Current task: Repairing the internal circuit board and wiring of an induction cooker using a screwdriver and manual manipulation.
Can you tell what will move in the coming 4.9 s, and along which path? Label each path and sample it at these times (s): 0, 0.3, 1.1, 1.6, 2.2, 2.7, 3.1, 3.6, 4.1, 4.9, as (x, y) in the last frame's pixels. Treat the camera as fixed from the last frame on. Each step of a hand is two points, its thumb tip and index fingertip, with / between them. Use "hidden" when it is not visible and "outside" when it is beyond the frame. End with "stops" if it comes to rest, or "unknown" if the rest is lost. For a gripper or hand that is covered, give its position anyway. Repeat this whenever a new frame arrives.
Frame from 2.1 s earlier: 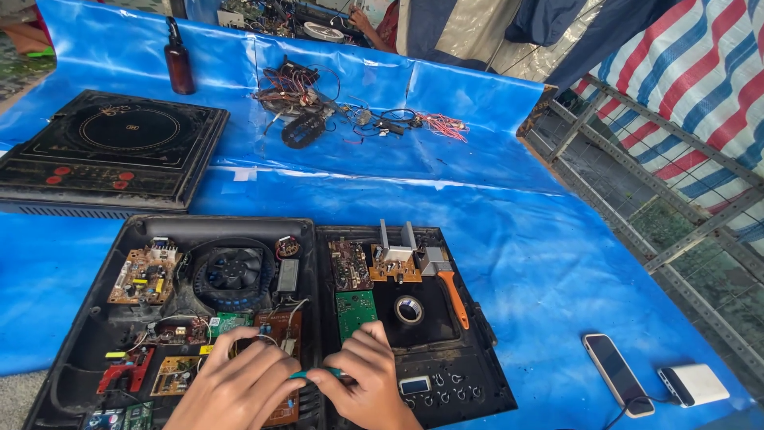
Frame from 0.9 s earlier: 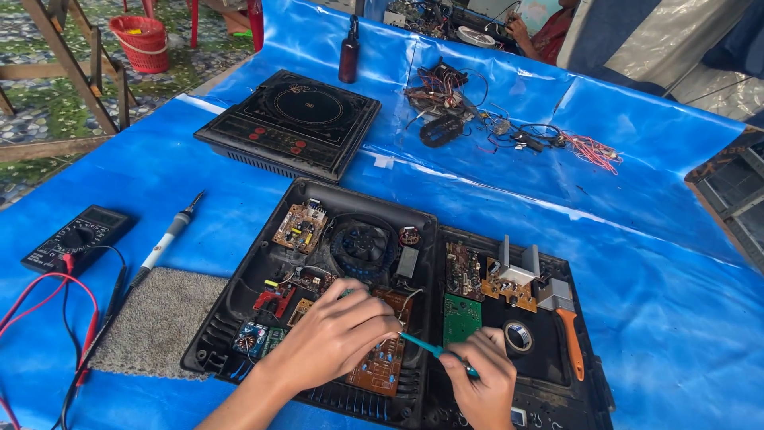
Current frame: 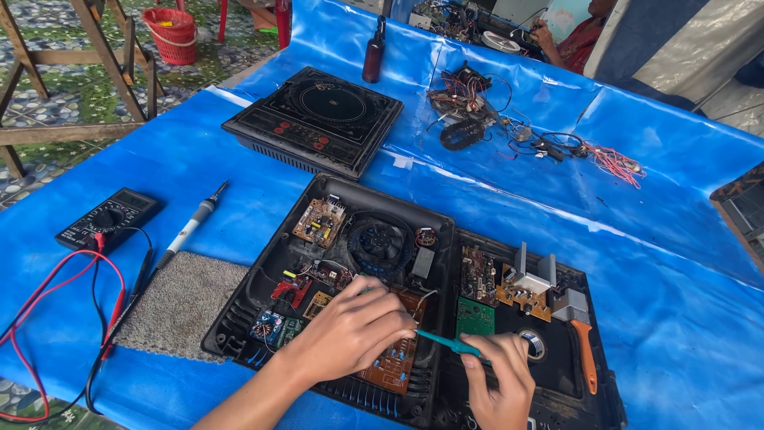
teal screwdriver: (457, 346) (455, 352) (445, 353) (450, 347) (455, 348) (463, 348) (466, 348) (461, 344) (458, 346) (511, 268)
left hand: (410, 331)/(409, 327) (410, 330)/(409, 327) (401, 334)/(407, 328) (401, 337)/(406, 328) (408, 337)/(406, 333) (407, 333)/(407, 329) (404, 327)/(402, 325) (405, 329)/(404, 327) (406, 328)/(405, 326) (393, 296)/(375, 299)
right hand: (465, 356)/(463, 340) (467, 359)/(456, 355) (466, 360)/(453, 358) (469, 348)/(463, 347) (477, 350)/(467, 349) (482, 349)/(473, 347) (489, 347)/(480, 344) (475, 347)/(471, 342) (473, 352)/(477, 347) (519, 263)/(562, 233)

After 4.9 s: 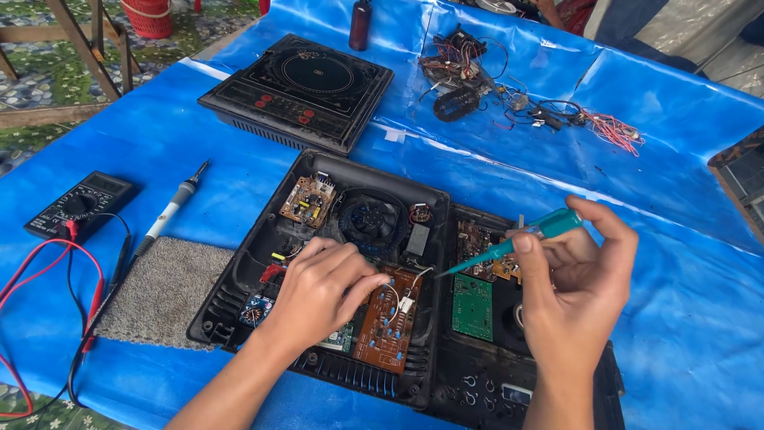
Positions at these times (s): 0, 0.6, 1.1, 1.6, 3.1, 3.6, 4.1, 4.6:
teal screwdriver: (511, 245) (442, 263) (441, 265) (437, 263) (432, 272) (421, 276) (418, 278) (417, 282)
left hand: (385, 277)/(367, 282) (370, 320)/(377, 321) (372, 329)/(359, 336) (372, 330)/(361, 335) (363, 324)/(359, 333) stops
right hand: (520, 238)/(567, 205) (439, 255)/(454, 239) (436, 258)/(453, 245) (432, 258)/(451, 245) (431, 275)/(423, 268) (426, 284)/(405, 267) (420, 288)/(401, 268) (418, 290)/(398, 271)

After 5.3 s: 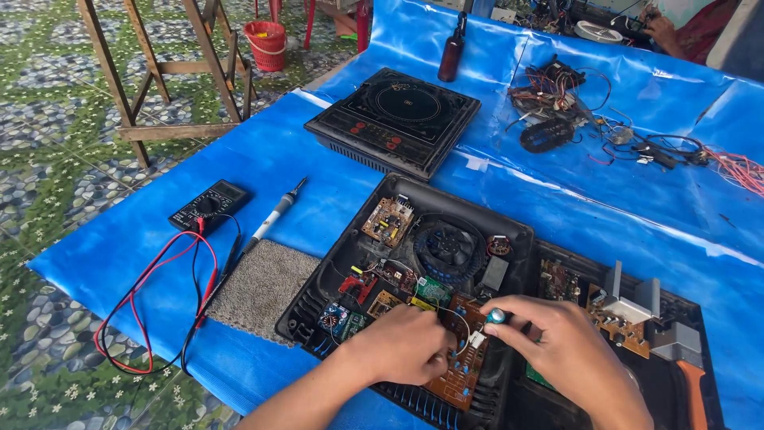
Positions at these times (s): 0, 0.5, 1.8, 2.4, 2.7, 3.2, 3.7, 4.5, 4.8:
teal screwdriver: (493, 319) (498, 319) (502, 319) (491, 324) (503, 314) (508, 311) (504, 315) (498, 319) (499, 318)
left hand: (440, 359)/(432, 360) (438, 356)/(433, 359) (438, 357)/(429, 363) (435, 357)/(434, 366) (439, 357)/(448, 355) (436, 353)/(434, 360) stops
right hand: (490, 332)/(477, 311) (495, 335)/(483, 315) (495, 330)/(499, 323) (489, 333)/(480, 318) (496, 323)/(489, 309) (503, 323)/(493, 302) (498, 327)/(488, 309) stops

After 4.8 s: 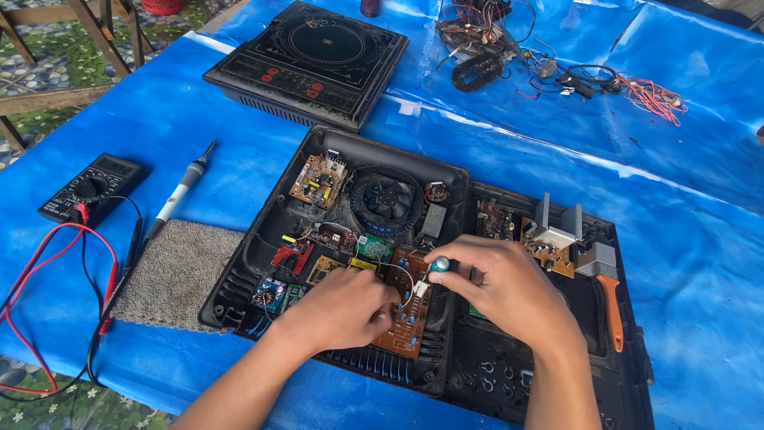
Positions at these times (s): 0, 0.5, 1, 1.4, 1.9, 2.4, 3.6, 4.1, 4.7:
teal screwdriver: (438, 266) (441, 270) (438, 265) (444, 266) (440, 270) (434, 282) (435, 278) (453, 266) (451, 269)
right hand: (433, 279)/(423, 262) (441, 279)/(436, 271) (437, 280)/(426, 270) (439, 282)/(434, 267) (434, 285)/(436, 276) (429, 294)/(424, 284) (430, 291)/(427, 281) (443, 277)/(447, 270) (448, 276)/(436, 266)

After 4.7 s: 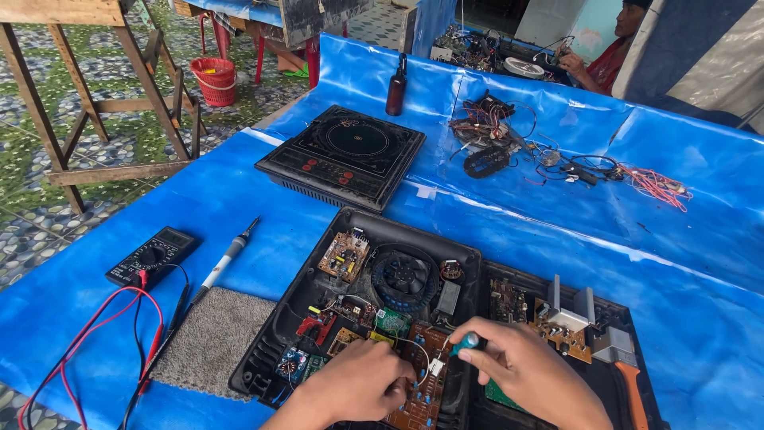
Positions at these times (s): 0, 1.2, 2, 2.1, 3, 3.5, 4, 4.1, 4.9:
teal screwdriver: (464, 344) (537, 327) (662, 350) (663, 344) (642, 330) (588, 308) (563, 291) (572, 295) (588, 292)
left hand: (396, 386)/(394, 395) (409, 374)/(416, 375) (586, 415)/(548, 390) (589, 408)/(547, 390) (526, 337)/(522, 356) (484, 302)/(481, 306) (478, 299)/(468, 306) (483, 300)/(473, 308) (485, 278)/(483, 285)
right hand: (461, 352)/(450, 341) (582, 304)/(581, 283) (735, 323)/(722, 301) (735, 320)/(723, 299) (717, 321)/(719, 287) (623, 300)/(635, 289) (586, 284)/(599, 274) (598, 284)/(609, 273) (625, 284)/(628, 288)

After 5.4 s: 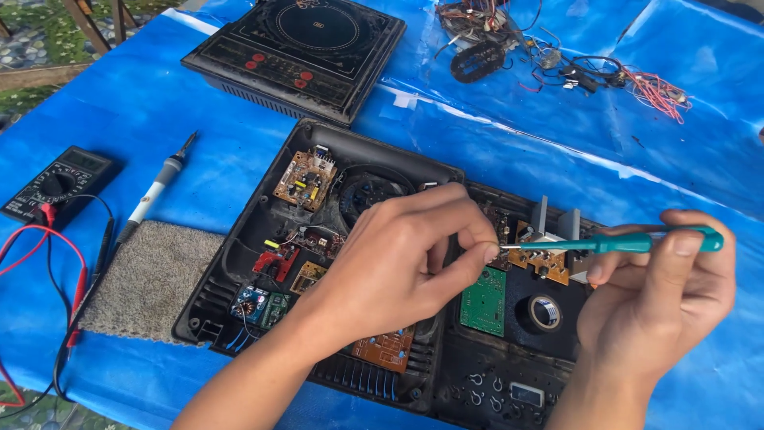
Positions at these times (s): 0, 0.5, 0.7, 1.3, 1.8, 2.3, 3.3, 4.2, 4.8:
teal screwdriver: (615, 244) (629, 256) (625, 259) (634, 279) (673, 252) (469, 252) (462, 251) (465, 252) (468, 254)
left hand: (489, 246)/(484, 256) (499, 243)/(492, 249) (503, 250)/(497, 256) (506, 248)/(486, 259) (498, 257)/(471, 273) (454, 232)/(369, 279) (467, 272)/(389, 318) (469, 277)/(394, 324) (474, 277)/(396, 318)
right hand: (688, 237)/(669, 224) (689, 252)/(675, 246) (688, 254)/(678, 245) (724, 298)/(708, 265) (710, 245)/(708, 233) (459, 247)/(477, 249) (445, 254)/(461, 253) (451, 253)/(462, 249) (455, 251)/(465, 244)

